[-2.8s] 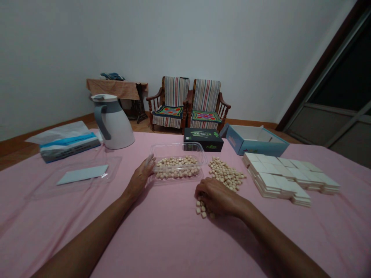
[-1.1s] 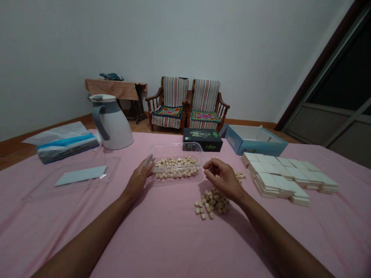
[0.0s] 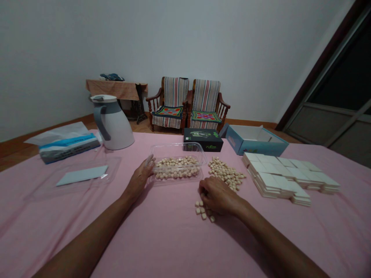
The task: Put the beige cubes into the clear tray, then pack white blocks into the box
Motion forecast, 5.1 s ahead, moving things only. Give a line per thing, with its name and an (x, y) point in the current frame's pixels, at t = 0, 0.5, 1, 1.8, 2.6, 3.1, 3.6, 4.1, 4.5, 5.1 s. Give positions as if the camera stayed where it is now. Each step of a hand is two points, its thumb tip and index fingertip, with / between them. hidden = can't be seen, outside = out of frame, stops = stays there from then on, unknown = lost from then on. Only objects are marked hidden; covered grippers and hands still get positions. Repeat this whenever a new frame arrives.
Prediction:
pile of beige cubes: (224, 176) (224, 176) (224, 176) (224, 176) (224, 176) (224, 176) (218, 190) (219, 189) (219, 188) (219, 191)
beige cube: hidden hidden hidden (204, 180) (191, 215) stops
left hand: (152, 162)/(153, 155) (152, 162)/(153, 155) (152, 162)/(153, 155) (152, 162)/(154, 155) (152, 162)/(154, 155) (149, 161)/(145, 151) (150, 166)/(156, 163) (153, 171)/(155, 163) (165, 168)/(168, 167) (160, 173)/(154, 167)
right hand: (206, 194)/(203, 197) (206, 168)/(205, 166) (204, 176)/(200, 175) (209, 184)/(204, 183) (207, 171)/(203, 169) (208, 178)/(201, 178) (227, 171)/(221, 165) (226, 173)/(218, 168) (226, 175)/(220, 170) (219, 177)/(217, 174)

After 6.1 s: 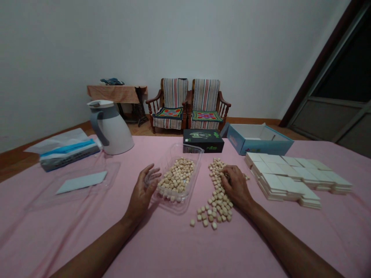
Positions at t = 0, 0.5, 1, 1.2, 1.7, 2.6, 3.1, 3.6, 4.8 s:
left hand: (156, 177)/(154, 166) (157, 177)/(161, 170) (158, 177)/(162, 170) (159, 178)/(163, 170) (153, 175)/(158, 167) stops
right hand: (224, 176)/(221, 174) (204, 176)/(200, 172) (197, 175)/(193, 171) (198, 175)/(192, 170) (218, 172)/(214, 171) (216, 180)/(214, 178) (188, 173)/(189, 174) (212, 163)/(210, 165) (199, 168)/(195, 167)

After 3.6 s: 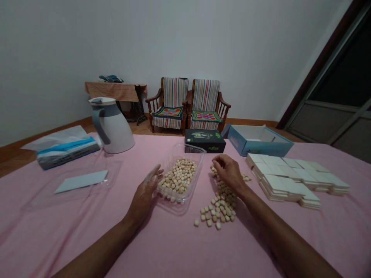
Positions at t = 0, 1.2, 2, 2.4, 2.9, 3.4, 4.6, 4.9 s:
right hand: (214, 163)/(213, 166) (204, 168)/(199, 167) (207, 176)/(205, 176) (207, 164)/(204, 162) (213, 170)/(212, 172) (211, 160)/(210, 157) (214, 162)/(208, 158) (199, 168)/(194, 162)

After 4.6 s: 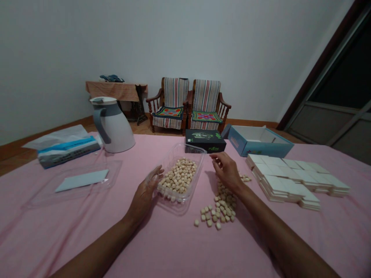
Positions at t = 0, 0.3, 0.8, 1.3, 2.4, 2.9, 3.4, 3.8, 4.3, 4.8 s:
right hand: (214, 162)/(209, 158) (200, 168)/(195, 161) (219, 166)/(220, 158) (216, 182)/(208, 176) (208, 156)/(205, 153) (219, 162)/(215, 158) (212, 158)/(208, 155) (204, 159)/(200, 158) (218, 167)/(215, 167) (202, 158)/(197, 155)

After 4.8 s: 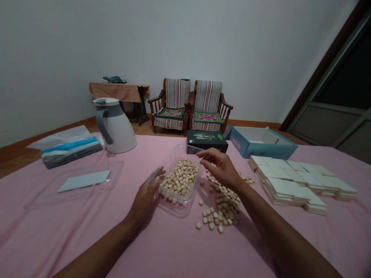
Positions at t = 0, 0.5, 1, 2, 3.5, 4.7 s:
right hand: (204, 160)/(199, 156) (219, 172)/(216, 173) (200, 163)/(196, 161) (219, 164)/(215, 163) (216, 173)/(211, 173) (207, 162)/(202, 157)

